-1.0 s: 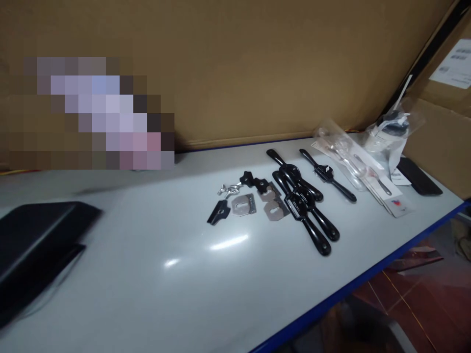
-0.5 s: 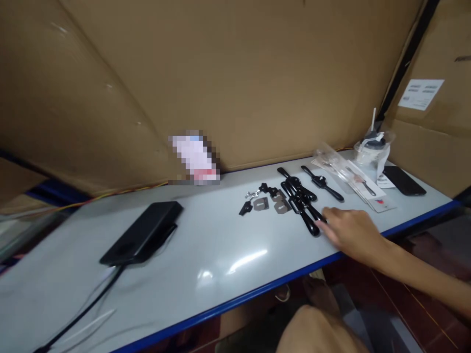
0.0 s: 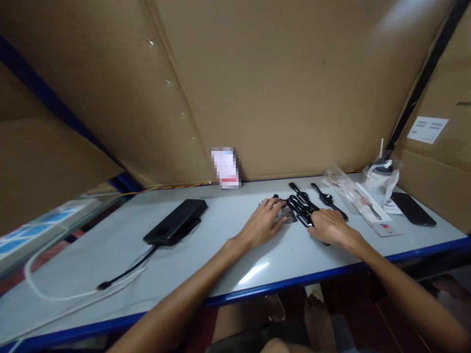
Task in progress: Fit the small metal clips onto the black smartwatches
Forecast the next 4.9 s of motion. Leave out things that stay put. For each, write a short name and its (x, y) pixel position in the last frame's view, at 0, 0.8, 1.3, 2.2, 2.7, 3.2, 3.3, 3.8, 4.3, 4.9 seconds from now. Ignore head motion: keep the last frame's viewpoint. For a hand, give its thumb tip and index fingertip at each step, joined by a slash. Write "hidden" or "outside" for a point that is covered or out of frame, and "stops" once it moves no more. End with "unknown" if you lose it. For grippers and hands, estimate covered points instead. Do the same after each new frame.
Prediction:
black two-handled watch-shaped body: (304, 217) (296, 193) (287, 185) (294, 183) (294, 183) (293, 184) (293, 184) (293, 184) (288, 187) (289, 190)
flat slotted metal plate: (288, 220) (288, 220) (288, 220) (288, 220) (286, 217) (287, 215) (285, 211) (271, 199) (272, 197) (277, 197)
left hand: (285, 216)/(289, 204) (280, 203)/(285, 203) (269, 200)/(275, 197) (271, 200)/(272, 196) (284, 221)/(290, 213) (285, 220)/(290, 209) (285, 216)/(289, 210) (277, 198)/(275, 195) (278, 192)/(271, 192) (280, 194)/(275, 199)
right hand: (312, 226)/(316, 228) (297, 204)/(299, 206) (285, 194)/(290, 194) (295, 193)/(296, 195) (294, 194)/(297, 195) (294, 195)/(297, 197) (294, 195)/(297, 197) (292, 196)/(297, 197) (284, 199)/(288, 200) (282, 201)/(292, 202)

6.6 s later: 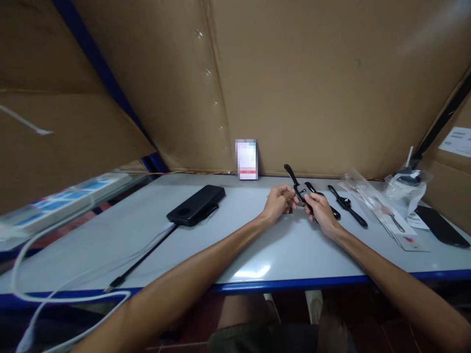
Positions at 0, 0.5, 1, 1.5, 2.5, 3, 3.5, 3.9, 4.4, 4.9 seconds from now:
flat slotted metal plate: (298, 195) (308, 187) (308, 189) (307, 190) (308, 192) (304, 190) (302, 193) hidden hidden hidden
small black cap clip: hidden (291, 198) (291, 198) (290, 200) (290, 189) (299, 195) (301, 198) stops
left hand: (299, 191)/(294, 197) (276, 181)/(273, 184) (286, 199)/(287, 193) (288, 202)/(290, 199) (292, 189)/(286, 181) (301, 191)/(291, 191) (300, 192)/(290, 186) (303, 191)/(292, 196) (303, 190)/(292, 196) (302, 194)/(301, 193)
right hand: (300, 194)/(305, 204) (310, 189)/(313, 200) (311, 192)/(313, 201) (308, 193)/(311, 203) (309, 194)/(311, 204) (306, 195)/(309, 207) (300, 198)/(305, 209) (301, 200)/(304, 209) (299, 197)/(300, 208) (297, 198)/(301, 210)

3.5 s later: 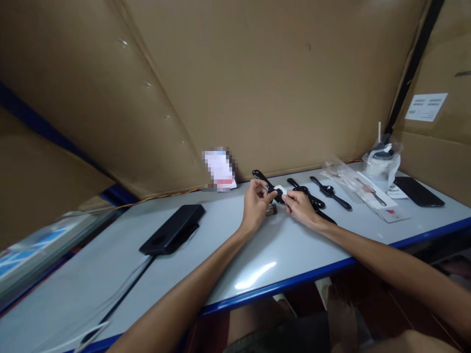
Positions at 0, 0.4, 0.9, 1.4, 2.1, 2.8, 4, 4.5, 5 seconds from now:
black two-handled watch-shaped body: (279, 194) (276, 195) (275, 197) (275, 197) (275, 197) (275, 198) (290, 183) (287, 185) (285, 188)
flat slotted metal plate: (280, 190) hidden hidden hidden hidden hidden (292, 181) (289, 182) (287, 185)
small black cap clip: (278, 196) (277, 196) (275, 198) (275, 198) (275, 198) (275, 199) (289, 184) (285, 186) (284, 189)
left hand: (278, 191)/(267, 187) (280, 189)/(271, 196) (279, 188)/(271, 196) (279, 192)/(280, 191) (281, 188)/(279, 194) (280, 189)/(280, 195) (258, 198)/(258, 194) (258, 196)/(259, 199) (262, 185)/(264, 189)
right hand: (280, 196)/(287, 206) (281, 198)/(286, 207) (277, 195)/(281, 207) (275, 197)/(283, 208) (277, 198)/(285, 210) (275, 199)/(278, 207) (292, 184)/(294, 194) (289, 187)/(294, 197) (287, 190)/(291, 200)

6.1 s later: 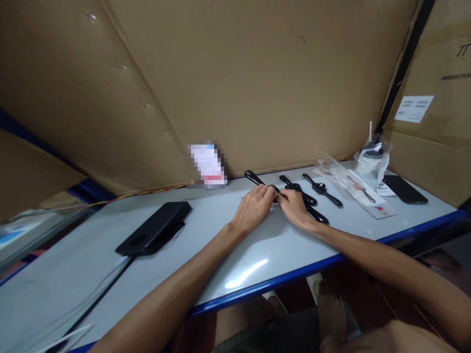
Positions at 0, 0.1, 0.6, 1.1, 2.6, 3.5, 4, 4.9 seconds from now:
left hand: (272, 195)/(273, 198) (273, 195)/(274, 198) (271, 194)/(271, 198) (268, 195)/(271, 200) (270, 193)/(274, 189) (274, 194)/(271, 189) (272, 193)/(273, 188) (274, 192)/(266, 196)

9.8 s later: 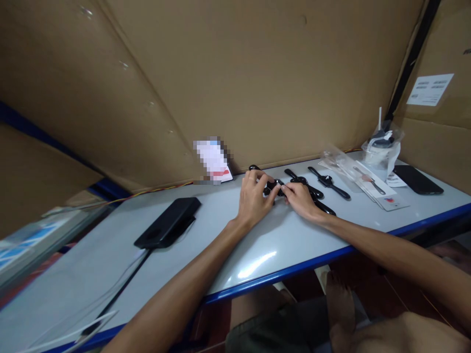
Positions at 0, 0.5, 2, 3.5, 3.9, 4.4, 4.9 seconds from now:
left hand: (277, 185)/(275, 183) (271, 188)/(280, 189) (273, 174)/(274, 189) (278, 182)/(272, 186) (278, 182)/(272, 186) (273, 178)/(273, 184) (264, 176)/(262, 180)

